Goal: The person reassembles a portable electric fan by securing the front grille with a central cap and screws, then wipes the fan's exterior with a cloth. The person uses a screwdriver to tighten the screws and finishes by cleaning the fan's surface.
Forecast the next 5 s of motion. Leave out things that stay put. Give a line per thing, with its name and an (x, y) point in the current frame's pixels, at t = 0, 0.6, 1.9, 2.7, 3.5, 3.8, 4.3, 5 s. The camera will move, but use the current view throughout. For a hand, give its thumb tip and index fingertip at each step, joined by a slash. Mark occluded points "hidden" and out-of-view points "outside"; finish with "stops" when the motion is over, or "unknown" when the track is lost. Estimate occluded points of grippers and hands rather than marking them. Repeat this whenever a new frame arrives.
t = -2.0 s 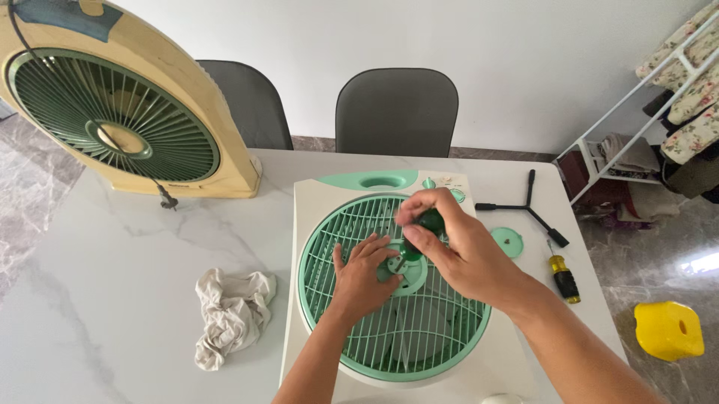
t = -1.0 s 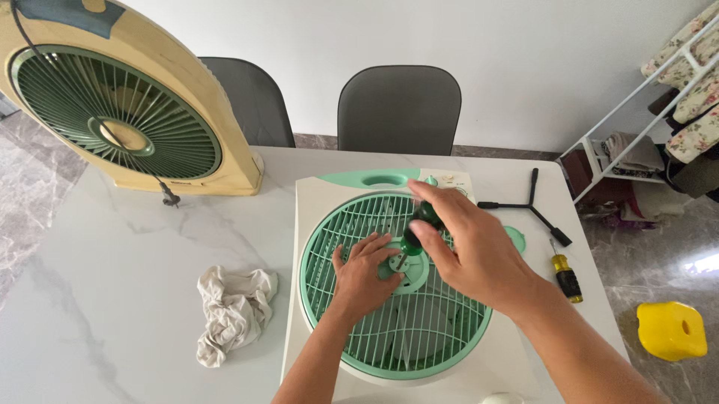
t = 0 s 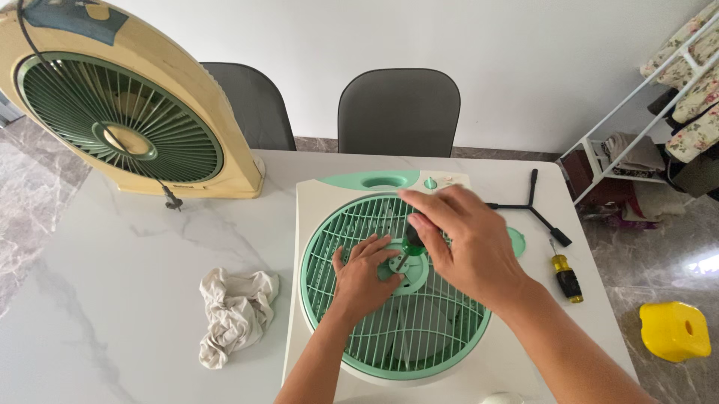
green and black screwdriver: (416, 236) (422, 234) (435, 235) (477, 214) (461, 210) (470, 212) (601, 232) (642, 248)
left hand: (399, 281)/(398, 257) (399, 280)/(398, 255) (403, 279)/(397, 256) (402, 283)/(407, 258) (406, 283)/(402, 259) (406, 281)/(401, 252) (481, 243)/(483, 243) (492, 251)/(493, 249)
right hand: (416, 220)/(409, 193) (413, 224)/(422, 195) (424, 237)/(443, 199) (468, 213)/(491, 183) (451, 212)/(472, 182) (460, 215)/(482, 186) (605, 222)/(651, 214) (637, 243)/(670, 235)

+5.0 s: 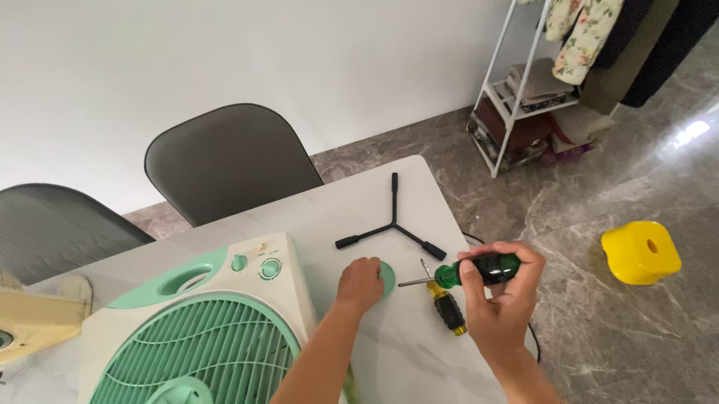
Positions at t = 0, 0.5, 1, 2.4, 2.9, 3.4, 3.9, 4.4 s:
green and black screwdriver: (472, 272) (468, 266) (460, 267) (257, 378) (217, 400) outside outside outside
small metal screw: hidden hidden hidden (224, 378) (214, 388) (209, 383) stops
left hand: (374, 278)/(376, 274) (373, 278)/(375, 277) (350, 273)/(352, 269) (197, 390)/(208, 372) (204, 393)/(196, 374) (203, 391)/(195, 355) (203, 389)/(192, 351) (207, 385)/(197, 349)
right hand: (467, 264)/(497, 246) (462, 261)/(489, 243) (459, 259)/(491, 239) (255, 364)/(278, 336) (214, 387)/(226, 360) (140, 400)/(131, 380) outside/(79, 390) outside/(57, 398)

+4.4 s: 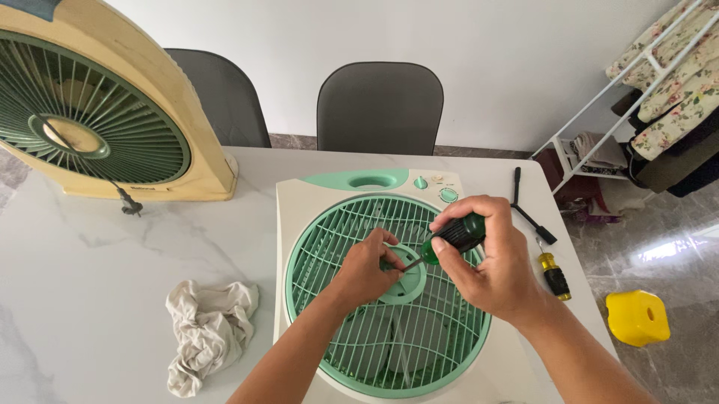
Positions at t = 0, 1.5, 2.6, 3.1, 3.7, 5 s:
left hand: (398, 276)/(393, 246) (455, 257)/(448, 222) (398, 288)/(400, 261) stops
right hand: (438, 242)/(457, 211) (443, 215)/(476, 207) (451, 227)/(490, 211) (440, 227)/(480, 216) (443, 232)/(468, 208) (440, 228)/(451, 196)

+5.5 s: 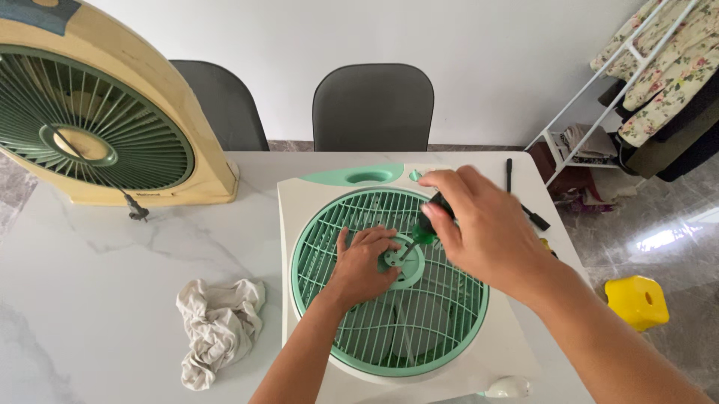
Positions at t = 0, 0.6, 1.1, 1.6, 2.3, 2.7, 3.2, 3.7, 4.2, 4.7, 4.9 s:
green and black screwdriver: (431, 221) (431, 219) (433, 217) (430, 220) (437, 228) (439, 224) (439, 223) (517, 188) (633, 230) (625, 237) (615, 236)
left hand: (395, 275)/(397, 251) (394, 276)/(396, 252) (395, 274)/(397, 251) (396, 276)/(397, 251) (395, 276)/(397, 253) (394, 276)/(397, 253) (394, 276)/(396, 253) (395, 272)/(397, 245) (494, 238)/(493, 237) (471, 244)/(472, 244) (467, 247)/(469, 245)
right hand: (427, 211)/(431, 189) (427, 208)/(445, 185) (429, 215)/(438, 183) (424, 220)/(437, 188) (418, 207)/(457, 212) (425, 213)/(455, 187) (423, 213)/(456, 203) (530, 165)/(542, 164) (653, 223)/(662, 223) (640, 235)/(647, 233) (630, 233)/(635, 233)

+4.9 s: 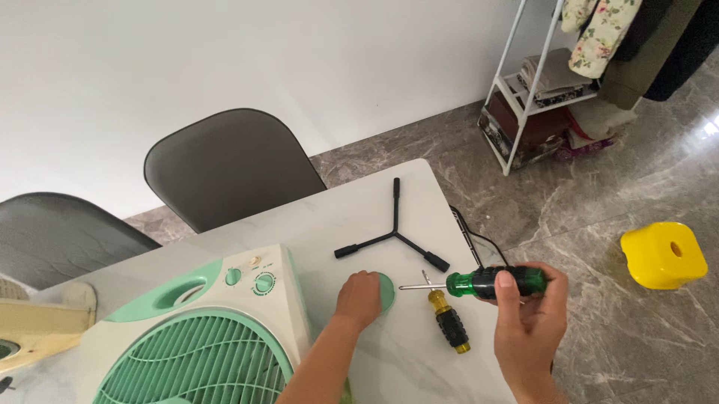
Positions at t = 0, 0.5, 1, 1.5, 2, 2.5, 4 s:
green and black screwdriver: (490, 283) (457, 288) (224, 387) outside outside outside outside
small metal screw: hidden hidden hidden (184, 390) (182, 391) outside outside
left hand: (368, 294)/(372, 290) (313, 304)/(310, 300) outside outside/(180, 398) outside/(179, 403) outside outside/(165, 403)
right hand: (504, 278)/(518, 269) (478, 280)/(496, 269) (223, 379)/(260, 355) outside/(227, 389) (205, 397)/(234, 376) outside/(174, 387) outside

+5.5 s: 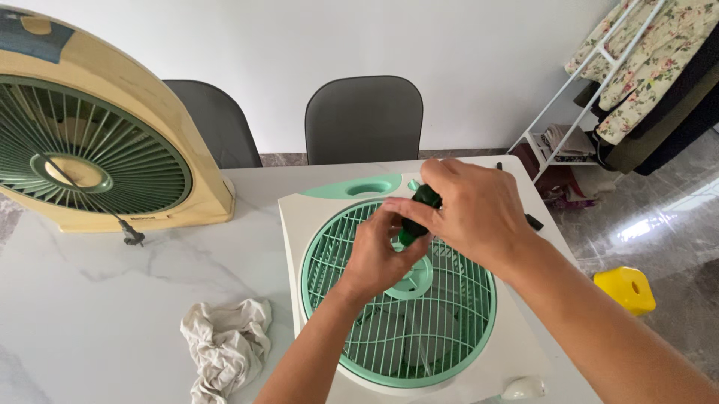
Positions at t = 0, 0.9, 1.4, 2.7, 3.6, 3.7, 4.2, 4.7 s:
green and black screwdriver: (417, 218) (421, 225) (417, 222) (414, 222) (424, 227) (423, 224) (434, 226) (418, 230)
left hand: (429, 237)/(414, 209) (442, 245)/(422, 206) (435, 244)/(419, 205) (428, 244)/(426, 207) (436, 251)/(418, 216) (430, 252)/(418, 219) (423, 256)/(410, 218) (419, 261)/(410, 233)
right hand: (398, 210)/(434, 192) (407, 211)/(446, 204) (404, 212)/(441, 201) (401, 227)/(410, 194) (408, 222)/(445, 212) (407, 230)/(428, 203) (414, 220)/(453, 210) (421, 231)/(418, 198)

